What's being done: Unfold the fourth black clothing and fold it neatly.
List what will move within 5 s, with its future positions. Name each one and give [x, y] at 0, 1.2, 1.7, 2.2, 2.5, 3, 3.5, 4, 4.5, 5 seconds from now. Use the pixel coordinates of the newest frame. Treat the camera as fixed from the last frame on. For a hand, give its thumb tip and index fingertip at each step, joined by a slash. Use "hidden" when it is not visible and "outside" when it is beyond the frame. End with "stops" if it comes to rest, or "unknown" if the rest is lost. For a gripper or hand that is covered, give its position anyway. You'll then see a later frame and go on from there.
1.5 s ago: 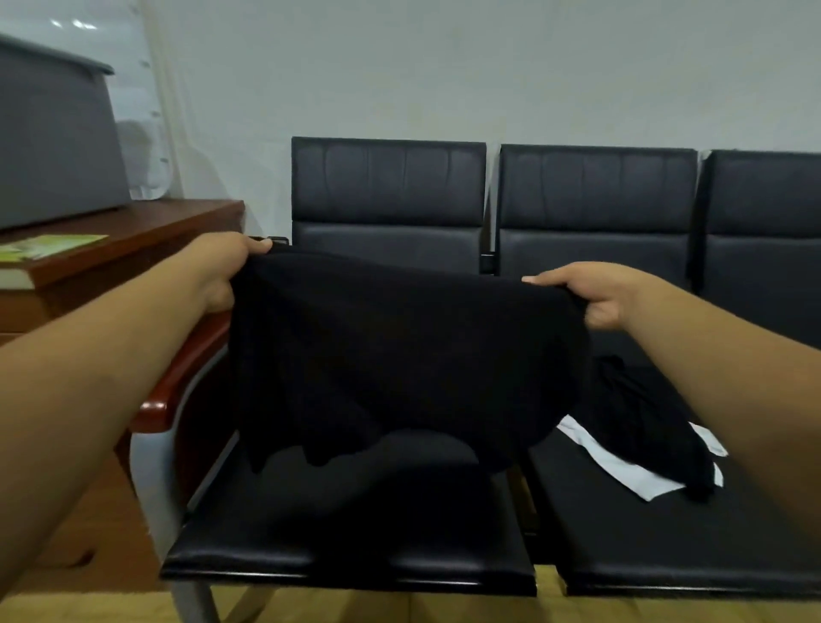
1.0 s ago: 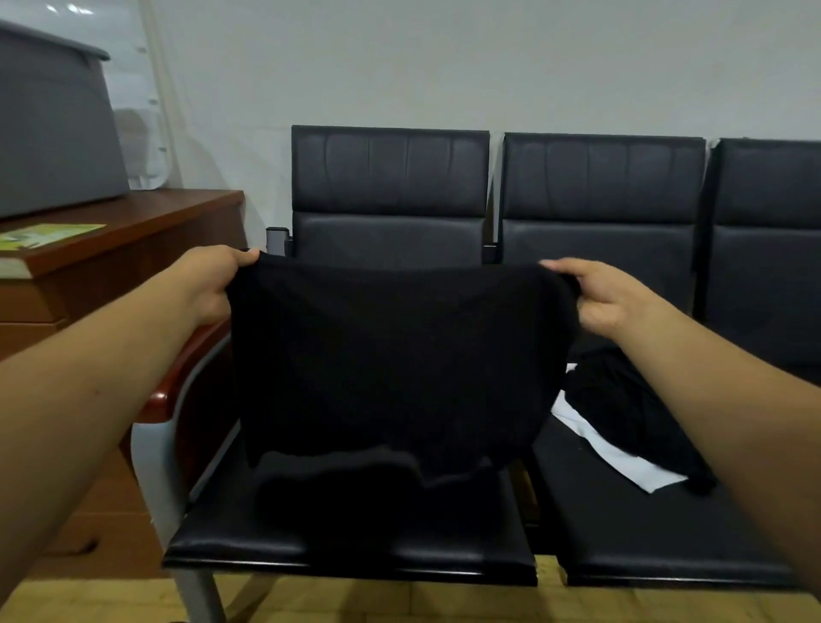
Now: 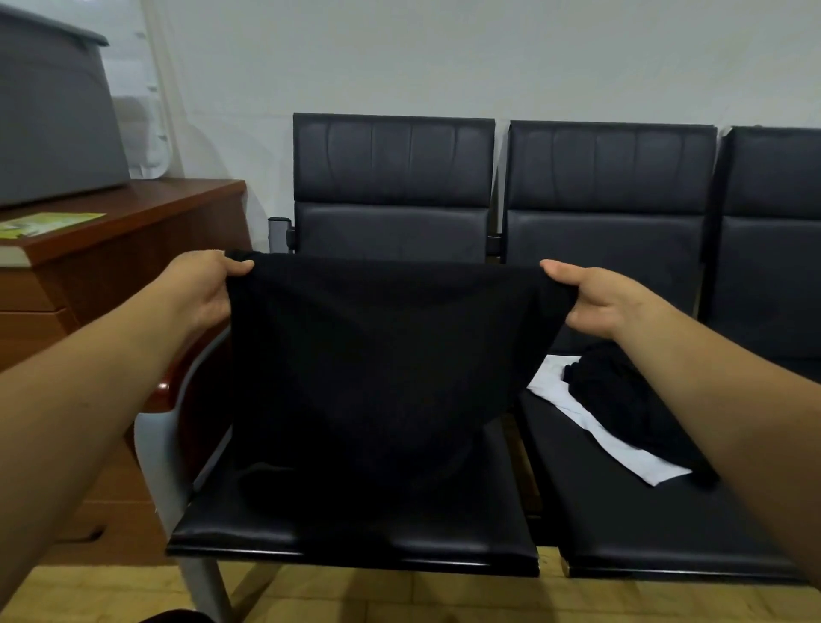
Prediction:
black garment: [391, 360] [390, 353] [390, 304] [396, 465] [393, 461] [391, 440] [379, 444] [385, 440] [400, 453] [425, 450]
left hand: [251, 271]/[263, 259] [260, 258]/[242, 252] [236, 263]/[218, 266] [239, 451]/[253, 442] [257, 427]/[253, 431] [276, 396]/[266, 400] [301, 415]/[257, 426] [294, 410]/[281, 404] [417, 389]/[410, 392] [382, 415]/[364, 426]
right hand: [544, 277]/[536, 269] [538, 263]/[539, 264] [563, 259]/[569, 252] [544, 420]/[529, 420] [537, 416]/[529, 420] [505, 395]/[505, 398] [418, 451]/[428, 429] [416, 474]/[400, 450] [435, 408]/[415, 425] [464, 426]/[464, 418]

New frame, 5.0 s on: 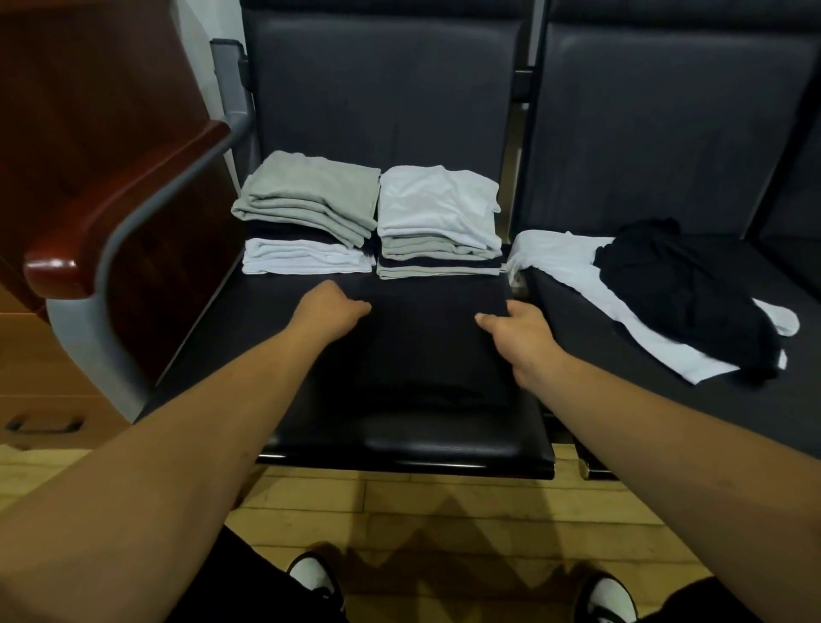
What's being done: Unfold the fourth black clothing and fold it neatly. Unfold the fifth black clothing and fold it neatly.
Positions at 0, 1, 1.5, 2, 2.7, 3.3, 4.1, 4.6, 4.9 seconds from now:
black garment: [426, 344] [413, 249] [434, 176] [444, 189] [434, 192] [434, 192] [434, 192] hidden hidden
black garment: [682, 295] [682, 295] [682, 295] [682, 295] [684, 280] [768, 237] [674, 95] [465, 252] [421, 252]
left hand: [374, 304]/[352, 316] [376, 217]/[389, 219] [387, 139]/[368, 134] [414, 177]/[404, 173] [653, 283]/[632, 269] [709, 203]/[721, 199] outside [473, 117]/[484, 113] [462, 115]/[452, 130]
right hand: [474, 317]/[475, 307] [454, 227]/[434, 238] [462, 149]/[472, 160] [518, 208]/[516, 205] [701, 314]/[704, 312] outside outside outside [500, 163]/[519, 147]

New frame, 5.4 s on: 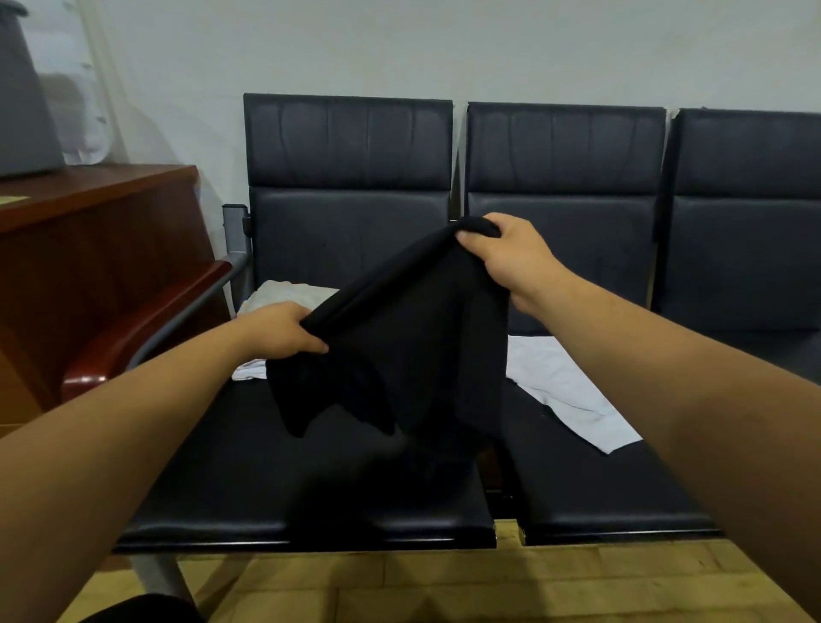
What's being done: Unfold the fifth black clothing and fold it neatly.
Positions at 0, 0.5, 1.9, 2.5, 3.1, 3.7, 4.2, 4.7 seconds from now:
black garment: [410, 340] [406, 347] [379, 404] [410, 408] [412, 390] [384, 385] [398, 373] [374, 393]
left hand: [328, 349]/[325, 343] [289, 282]/[288, 291] [402, 315]/[412, 316] [414, 303]/[407, 302] [422, 287]/[400, 301] [406, 241]/[428, 249] [354, 258]/[376, 249] [340, 406]/[344, 386]
right hand: [457, 234]/[457, 239] [502, 254]/[511, 279] [403, 307]/[400, 311] [409, 289]/[410, 299] [437, 280]/[424, 284] [374, 272]/[378, 250] [429, 224]/[417, 231] [396, 251]/[392, 263]

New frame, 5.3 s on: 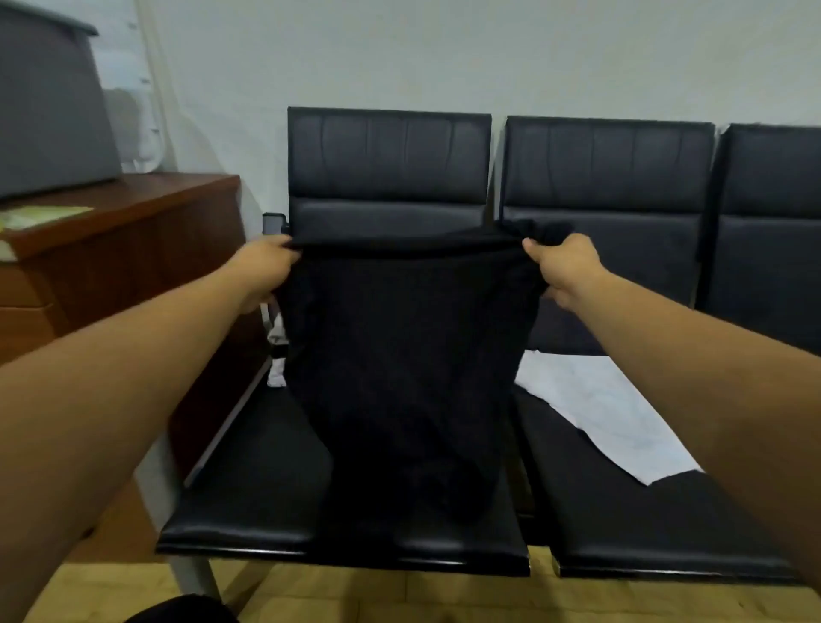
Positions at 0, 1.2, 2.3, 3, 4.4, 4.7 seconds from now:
black garment: [410, 360] [395, 470] [381, 476] [401, 455] [379, 383] [380, 469]
left hand: [300, 246]/[318, 239] [317, 432]/[304, 429] [277, 391]/[277, 387] [253, 311]/[271, 293] [198, 334]/[204, 342] [227, 427]/[228, 431]
right hand: [516, 234]/[530, 241] [498, 432]/[497, 416] [471, 395]/[465, 399] [555, 327]/[540, 307] [540, 343]/[541, 340] [522, 423]/[515, 424]

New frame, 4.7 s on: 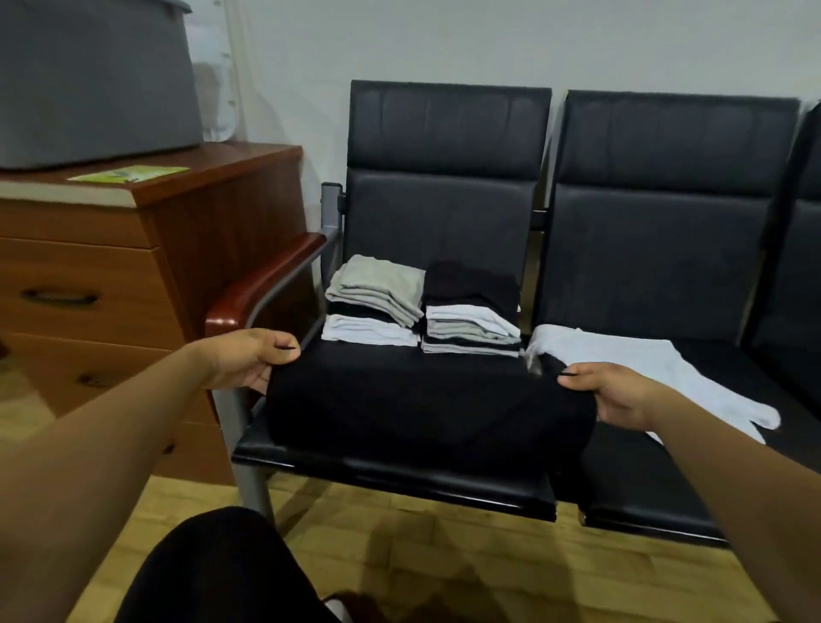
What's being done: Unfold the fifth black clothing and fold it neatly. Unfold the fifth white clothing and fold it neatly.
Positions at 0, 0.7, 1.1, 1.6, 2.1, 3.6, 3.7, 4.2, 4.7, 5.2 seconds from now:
black garment: [426, 411] [414, 413] [414, 413] [417, 408] [473, 424] [402, 271] [390, 255] [381, 275] [389, 278] [389, 278]
white tank top: [654, 366] [654, 366] [654, 366] [654, 366] [654, 366] [654, 366] [654, 366] [654, 366] [654, 366] [648, 390]
left hand: [299, 360]/[299, 364] [323, 344]/[310, 357] [349, 372]/[306, 373] [375, 353]/[373, 341] [510, 359]/[500, 366] [370, 255]/[374, 249] [360, 240]/[362, 239] [344, 269]/[342, 269] [531, 324]/[527, 322] [629, 392]/[617, 398]
right hand: [560, 385]/[553, 386] [524, 378]/[529, 372] [464, 404]/[469, 385] [439, 407]/[442, 387] [513, 351]/[493, 378] [424, 253]/[423, 258] [411, 246]/[415, 250] [422, 277]/[427, 276] [650, 357]/[652, 364] [643, 450]/[659, 453]

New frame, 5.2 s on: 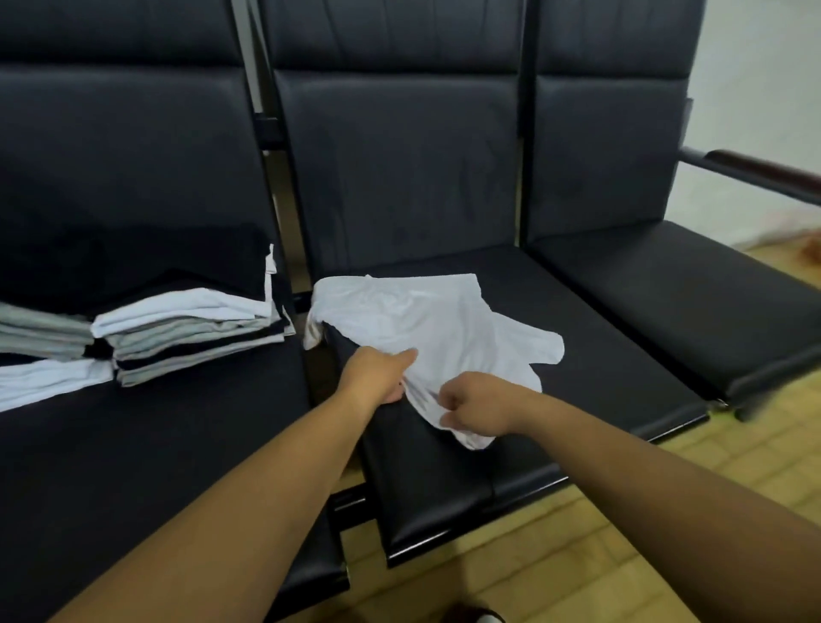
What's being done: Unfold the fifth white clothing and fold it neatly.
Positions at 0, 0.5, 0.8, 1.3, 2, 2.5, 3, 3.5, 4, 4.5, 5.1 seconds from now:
white tank top: [436, 337] [431, 442] [423, 445] [445, 463] [454, 445] [466, 416] [460, 396] [490, 64] [458, 372] [448, 381] [444, 378]
left hand: [415, 349]/[402, 362] [410, 479]/[421, 441] [352, 365]/[360, 372] [408, 402]/[434, 351] [383, 350]/[377, 347] [289, 372]/[290, 370] [310, 256]/[320, 252] outside [383, 488]/[404, 498] [340, 343]/[330, 336] [348, 295]/[338, 297]
right hand: [442, 417]/[458, 417] [470, 372]/[481, 349] [456, 402]/[454, 392] [440, 389]/[453, 371] [509, 339]/[527, 332] [563, 286]/[572, 295] [586, 259]/[577, 260] outside [584, 393]/[563, 395] [520, 336]/[539, 332] [537, 310]/[530, 313]

